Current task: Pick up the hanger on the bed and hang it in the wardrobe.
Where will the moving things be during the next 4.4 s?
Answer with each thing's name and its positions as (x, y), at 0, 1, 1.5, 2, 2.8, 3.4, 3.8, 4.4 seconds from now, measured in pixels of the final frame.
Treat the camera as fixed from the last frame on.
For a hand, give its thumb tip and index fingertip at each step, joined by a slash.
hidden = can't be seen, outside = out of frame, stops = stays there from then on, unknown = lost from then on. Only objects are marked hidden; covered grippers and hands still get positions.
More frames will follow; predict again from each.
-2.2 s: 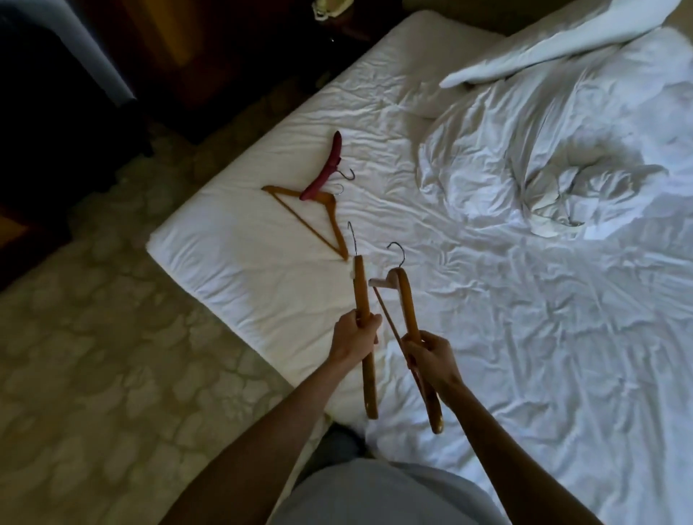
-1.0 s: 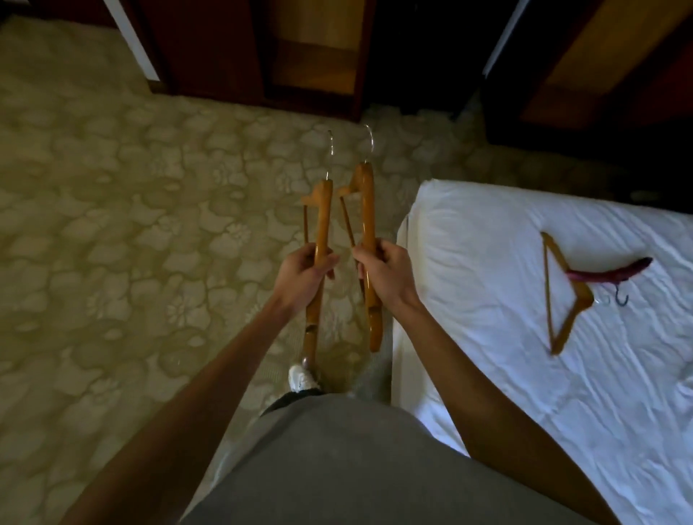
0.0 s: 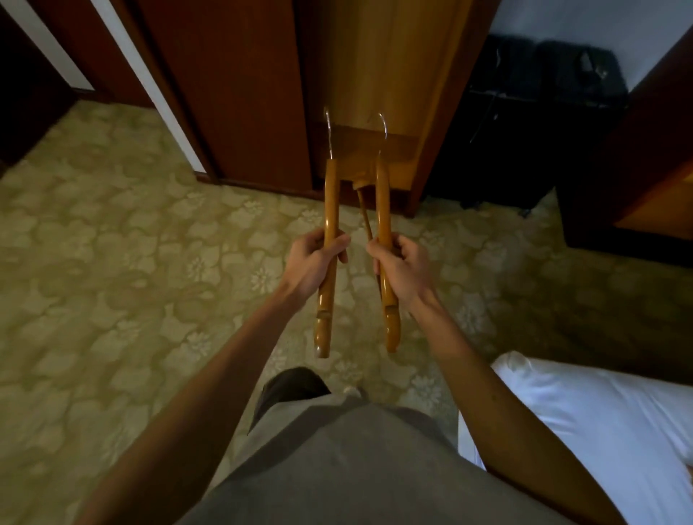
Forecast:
wooden hanger with crossbar: (330, 229) (302, 17) outside outside outside outside outside hidden
wooden hanger with crossbar: (383, 227) (326, 14) outside outside outside outside outside hidden
left hand: (347, 235)/(349, 249) (315, 18)/(316, 29) outside outside outside outside outside (367, 64)/(365, 68)
right hand: (369, 243)/(369, 251) (319, 21)/(318, 29) outside outside outside outside outside (383, 59)/(382, 64)

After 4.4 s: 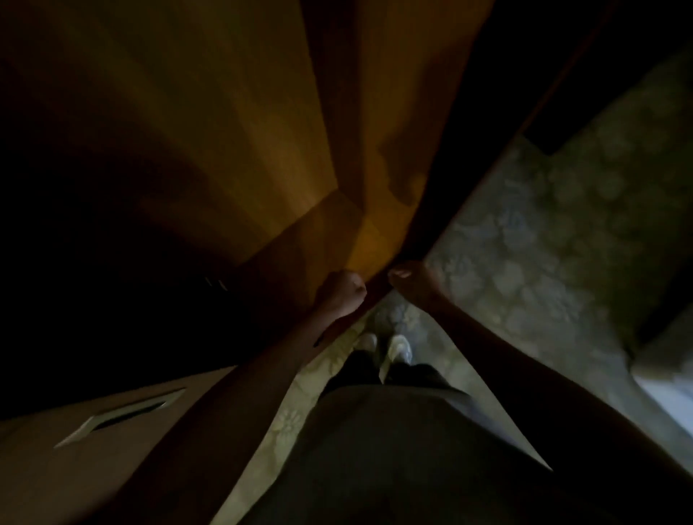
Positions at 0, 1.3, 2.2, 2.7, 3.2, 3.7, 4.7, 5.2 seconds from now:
left hand: (362, 291)/(362, 295) (477, 518)/(467, 520) outside outside outside outside outside outside
right hand: (392, 278)/(389, 278) outside outside outside outside outside outside outside

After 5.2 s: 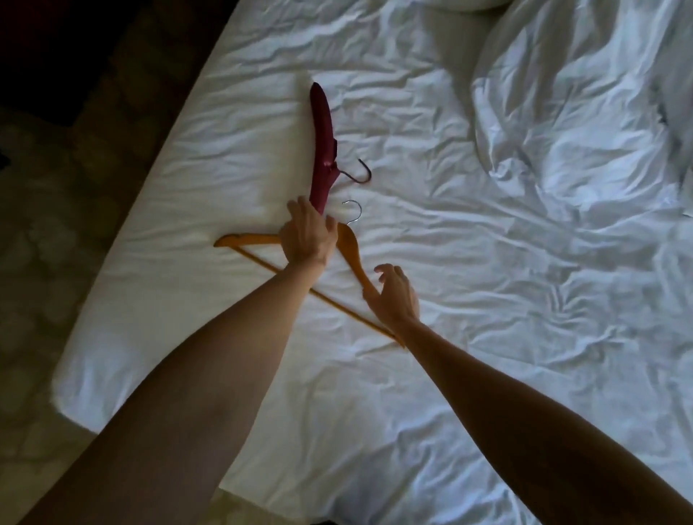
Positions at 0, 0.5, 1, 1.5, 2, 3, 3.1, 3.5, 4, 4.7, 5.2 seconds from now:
slim wooden hanger with crossbar: (338, 265) (342, 264) (373, 339) outside outside outside outside outside outside hidden hidden
red padded satin hanger: (324, 160) (317, 170) (266, 317) outside outside outside outside outside outside hidden hidden
left hand: (329, 215)/(307, 210) (325, 202)/(309, 207) (292, 328)/(287, 354) outside outside outside outside outside outside unknown
right hand: (366, 292)/(375, 272) (368, 290)/(368, 287) (379, 381)/(374, 375) outside outside outside outside outside unknown

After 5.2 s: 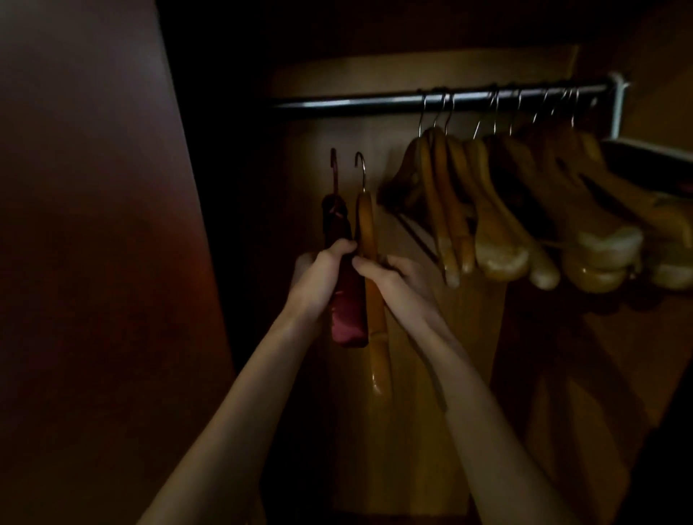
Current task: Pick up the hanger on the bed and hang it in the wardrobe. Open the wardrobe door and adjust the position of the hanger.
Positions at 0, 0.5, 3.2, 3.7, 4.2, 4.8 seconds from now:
slim wooden hanger with crossbar: (370, 265) (384, 157) hidden hidden hidden hidden
red padded satin hanger: (343, 265) (362, 163) hidden hidden hidden hidden
dark wooden sliding wardrobe door: (97, 260) (97, 260) hidden hidden (231, 408) (167, 426)
left hand: (354, 243)/(349, 255) (370, 134)/(375, 151) unknown
right hand: (357, 259)/(351, 266) (369, 143)/(374, 150) unknown

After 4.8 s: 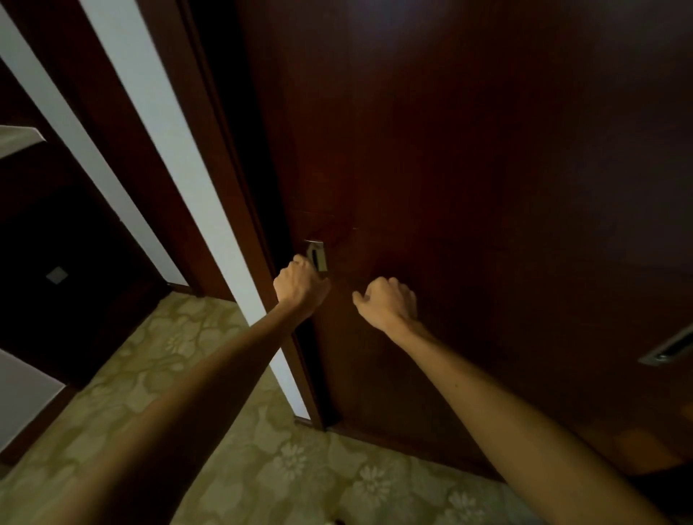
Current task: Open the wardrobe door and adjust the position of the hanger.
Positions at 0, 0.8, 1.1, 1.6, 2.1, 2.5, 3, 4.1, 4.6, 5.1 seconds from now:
dark wooden sliding wardrobe door: (314, 200) (334, 209) (357, 206) (409, 207) (485, 206) (552, 211) (611, 219) hidden hidden hidden
left hand: (321, 275)/(301, 265) (324, 274)/(311, 278) (344, 275)/(328, 279) (403, 284)/(388, 289) (475, 300)/(456, 302) (528, 313)/(509, 315) (564, 323)/(553, 321) (568, 161)/(569, 159) outside outside
right hand: (352, 292)/(366, 307) (356, 273)/(365, 299) (370, 276)/(379, 302) (423, 284)/(437, 313) (499, 299)/(516, 330) (551, 308)/(573, 343) (590, 316)/(609, 352) (622, 174)/(614, 173) outside outside

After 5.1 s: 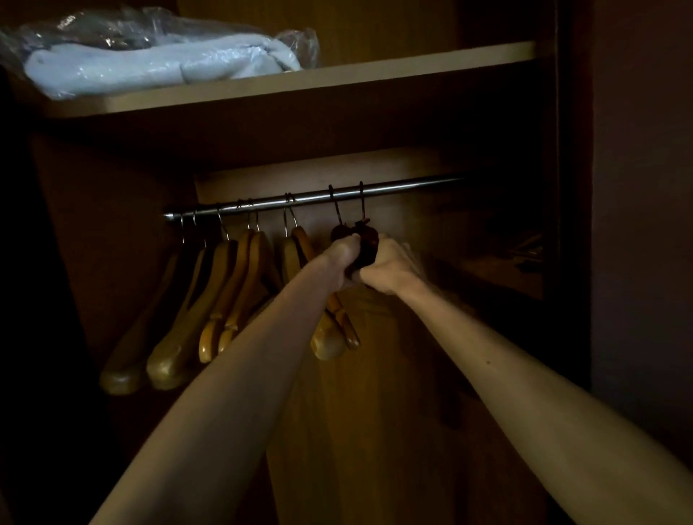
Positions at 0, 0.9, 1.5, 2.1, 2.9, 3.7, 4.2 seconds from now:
red padded satin hanger: (343, 240) (372, 265) (393, 452) outside outside (396, 331) (367, 239)
red padded satin hanger: (367, 242) (392, 268) (416, 453) outside outside (473, 356) (399, 243)
left hand: (356, 236)/(365, 253) (395, 257)/(403, 272) (427, 429)/(423, 443) outside outside (412, 299)/(403, 318) (367, 218)/(365, 233)
right hand: (355, 279)/(368, 248) (391, 283)/(394, 286) (435, 496)/(426, 433) outside outside (445, 331)/(431, 341) (373, 224)/(370, 232)

